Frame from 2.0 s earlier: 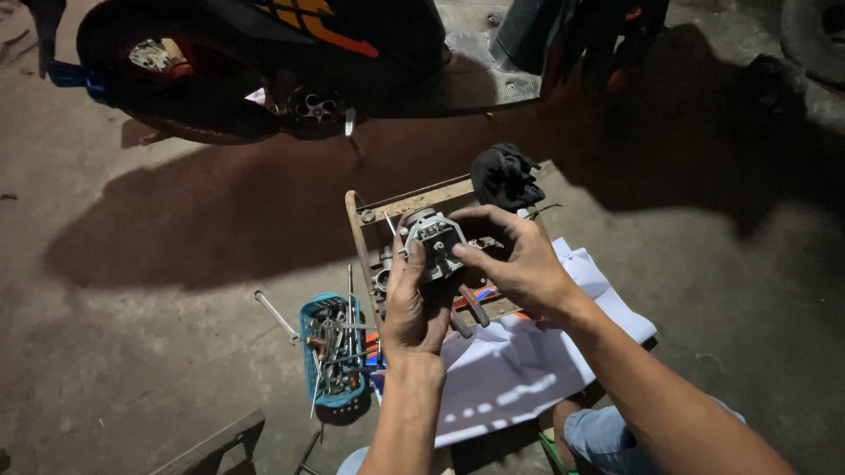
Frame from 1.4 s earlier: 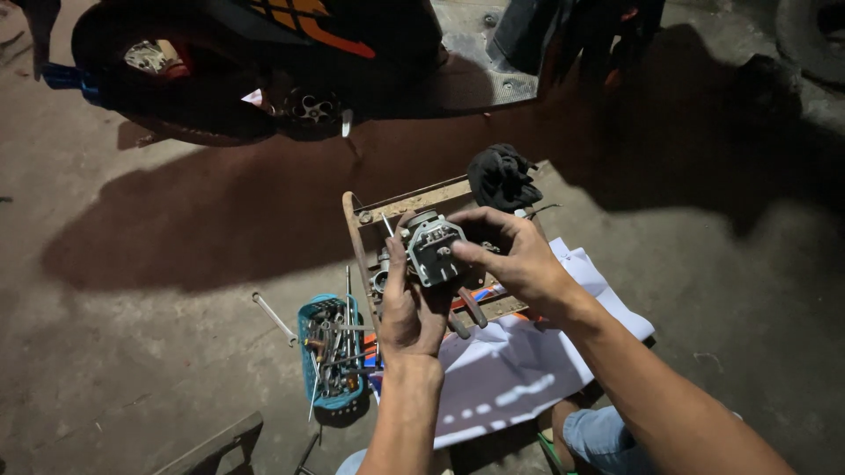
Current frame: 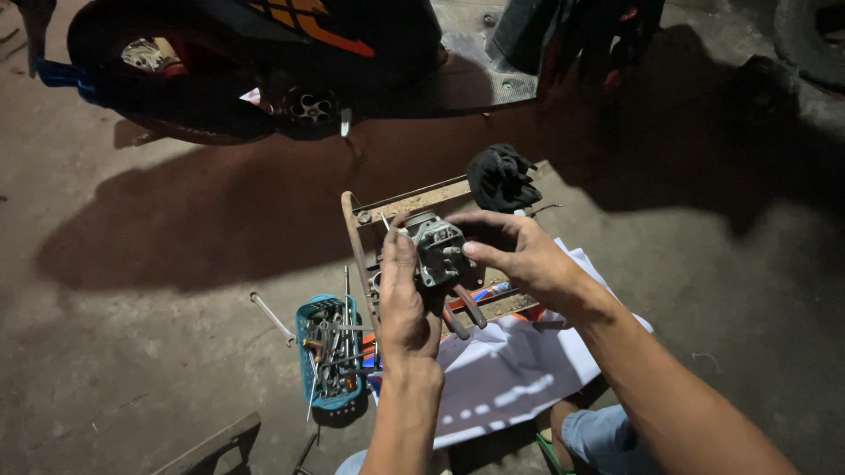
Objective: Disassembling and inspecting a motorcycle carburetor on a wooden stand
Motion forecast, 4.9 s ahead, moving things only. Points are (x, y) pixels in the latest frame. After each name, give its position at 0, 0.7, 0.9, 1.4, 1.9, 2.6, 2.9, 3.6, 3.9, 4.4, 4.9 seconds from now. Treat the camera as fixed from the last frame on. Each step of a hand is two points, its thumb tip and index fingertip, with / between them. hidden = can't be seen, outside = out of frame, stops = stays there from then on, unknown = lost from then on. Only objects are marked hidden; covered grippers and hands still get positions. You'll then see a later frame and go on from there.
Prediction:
grey metal carburetor body: (437, 249) (437, 250) (435, 251) (437, 251) (440, 252) (439, 251) (424, 254) (399, 254) (397, 256) (399, 261) (400, 262)
left hand: (398, 239)/(401, 215) (398, 240)/(406, 218) (396, 244)/(409, 224) (397, 240)/(413, 219) (399, 240)/(414, 219) (399, 241)/(413, 219) (380, 243)/(410, 224) (375, 247)/(387, 233) (365, 248)/(380, 232) (374, 257)/(383, 239) (373, 252)/(382, 238)
right hand: (466, 252)/(451, 223) (461, 260)/(451, 226) (456, 260)/(450, 227) (456, 267)/(448, 231) (456, 252)/(450, 230) (459, 261)/(451, 232) (489, 211)/(479, 202) (502, 206)/(511, 173) (480, 252)/(482, 243) (473, 273)/(467, 261) (494, 278)/(480, 274)

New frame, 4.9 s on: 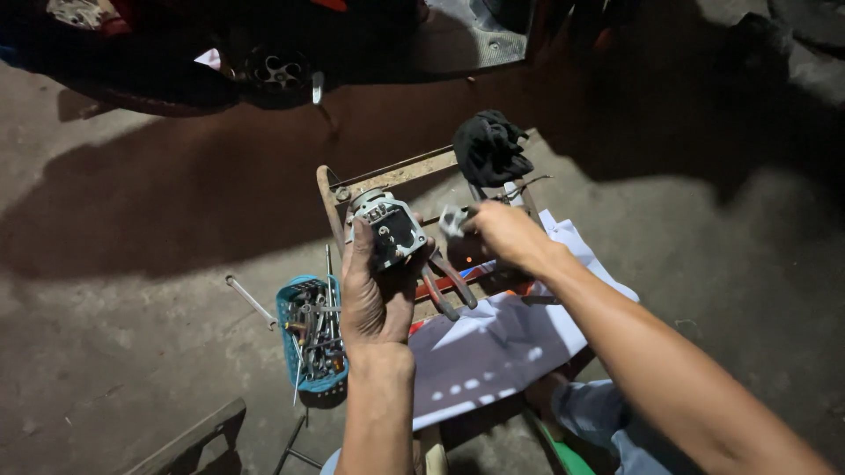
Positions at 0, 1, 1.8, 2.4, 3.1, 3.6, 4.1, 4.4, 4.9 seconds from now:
grey metal carburetor body: (387, 228) (389, 228) (396, 217) (427, 216) (444, 224) (399, 224) (416, 220) (412, 219) (414, 213)
silver carburetor float bowl: (454, 222) (450, 237) (458, 238) (458, 238) (458, 238) (458, 238) (459, 224) (485, 206) (487, 203)
left hand: (356, 218)/(365, 202) (317, 207)/(349, 184) (374, 221)/(375, 202) (369, 218)/(378, 172) (395, 243)/(391, 202) (360, 228)/(361, 203) (386, 223)/(370, 200) stops
right hand: (482, 240)/(469, 237) (491, 261)/(469, 246) (472, 236)/(474, 218) (438, 259)/(447, 175) (451, 267)/(464, 196) (471, 245)/(471, 223) (468, 216)/(464, 205) (498, 173)/(485, 170) (528, 168)/(475, 181)

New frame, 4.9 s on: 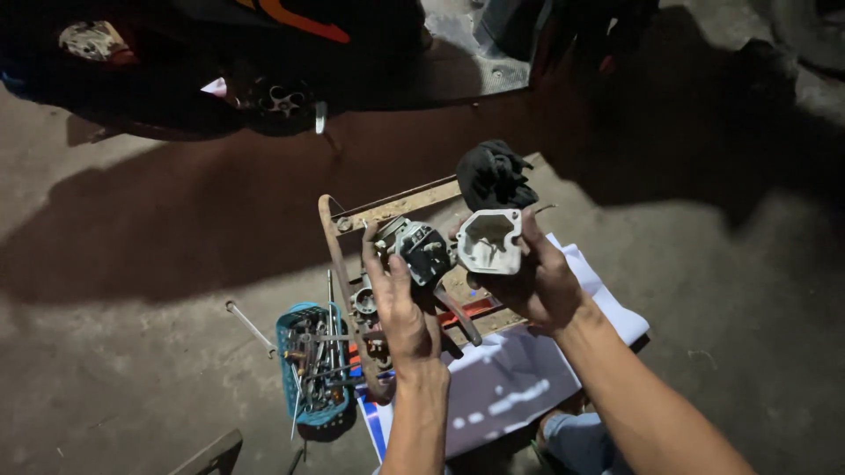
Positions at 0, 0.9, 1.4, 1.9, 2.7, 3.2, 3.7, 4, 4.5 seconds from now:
grey metal carburetor body: (417, 251) (418, 252) (420, 252) (421, 253) (423, 250) (432, 252) (437, 255) stops
silver carburetor float bowl: (490, 241) (481, 241) (469, 243) (476, 239) (502, 216) (487, 241) (504, 218) (501, 221) (463, 260)
left hand: (390, 261)/(371, 232) (382, 253)/(382, 227) (407, 260)/(389, 228) (398, 260)/(379, 227) (399, 256)/(385, 224) (417, 263)/(398, 229) (413, 256)/(400, 221) (408, 254)/(404, 223) (424, 251)/(421, 221)
right hand: (532, 209)/(478, 220) (506, 246)/(471, 207) (459, 273)/(471, 208) (458, 266)/(484, 202) (494, 235)/(505, 199) (452, 280)/(510, 222) (488, 242)/(515, 189) (492, 256)/(520, 192) (486, 285)/(458, 247)

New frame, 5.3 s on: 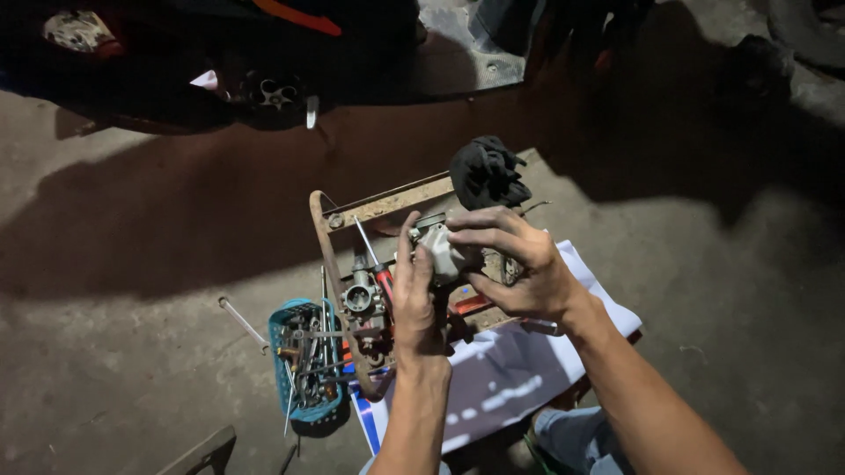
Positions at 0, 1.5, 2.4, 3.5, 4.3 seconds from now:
grey metal carburetor body: (430, 245) (412, 255) (425, 261) stops
silver carburetor float bowl: (448, 251) (417, 248) (427, 249) stops
left hand: (417, 248)/(410, 216) (393, 254)/(385, 230) (406, 247)/(400, 232) (409, 250)/(403, 234) (405, 250)/(406, 233)
right hand: (465, 268)/(453, 240) (484, 232)/(479, 215) (480, 271)/(481, 253) (484, 253)/(491, 250) (493, 264)/(484, 250)

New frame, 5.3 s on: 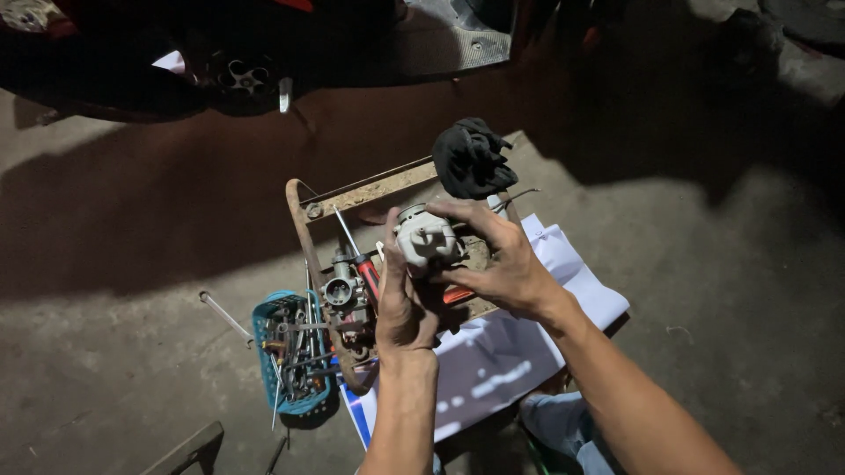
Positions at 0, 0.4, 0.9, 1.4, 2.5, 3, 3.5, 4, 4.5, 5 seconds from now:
grey metal carburetor body: (422, 243) (418, 242) (405, 242) (402, 240) (399, 232) (398, 230) (403, 230) (399, 229) stops
silver carburetor float bowl: (429, 241) (428, 247) (413, 245) (428, 252) (435, 242) (436, 238) (441, 237) (437, 237) (438, 227) (444, 217)
left hand: (388, 246)/(387, 214) (398, 247)/(391, 210) (386, 246)/(380, 212) (370, 238)/(378, 205) (374, 237)/(378, 195) (381, 245)/(382, 196) (413, 245)/(378, 201) (405, 248)/(375, 203) (437, 248)/(365, 195) (441, 265)/(368, 190)
right hand: (432, 274)/(432, 209) (445, 267)/(439, 205) (489, 208)/(489, 179) (412, 281)/(423, 217) (427, 274)/(433, 208) (433, 270)/(433, 207) (417, 274)/(434, 204) (415, 275)/(430, 204) (425, 258)/(438, 192) (436, 252)/(440, 200)

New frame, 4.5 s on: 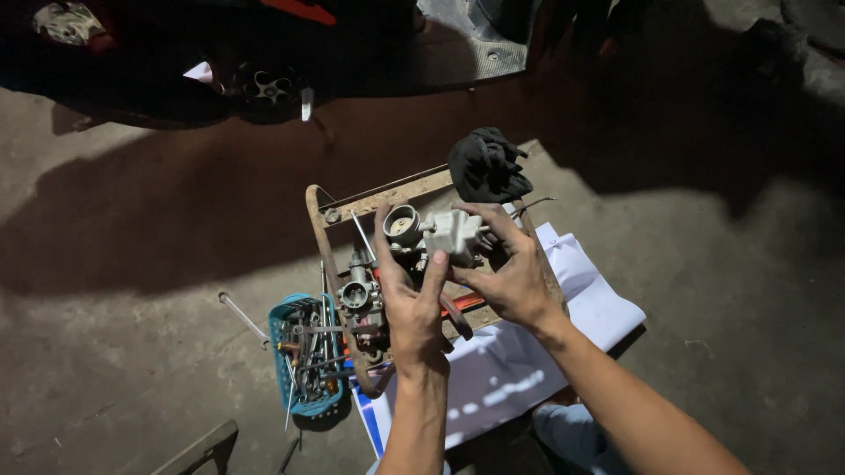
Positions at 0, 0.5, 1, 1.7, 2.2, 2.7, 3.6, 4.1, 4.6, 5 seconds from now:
grey metal carburetor body: (411, 237) (416, 234) (422, 233) (415, 252) (417, 257) (424, 244) (414, 237) (439, 239) (448, 238) (426, 229)
silver carburetor float bowl: (454, 236) (460, 227) (464, 224) (424, 249) (418, 249) (431, 247) (436, 266) (452, 256) (467, 247) (459, 241)
left hand: (453, 256)/(385, 205) (456, 273)/(389, 200) (454, 283)/(398, 200) (388, 254)/(380, 226) (381, 248)/(405, 236) (392, 239)/(426, 233) (472, 273)/(398, 219) (483, 268)/(449, 237) (493, 272)/(447, 247) (478, 280)/(406, 226)
right hand: (441, 267)/(455, 203) (452, 261)/(457, 211) (447, 245)/(457, 237) (416, 294)/(426, 221) (427, 284)/(436, 224) (436, 285)/(446, 232) (435, 315)/(447, 212) (447, 293)/(446, 225) (456, 280)/(467, 209) (438, 278)/(462, 202)

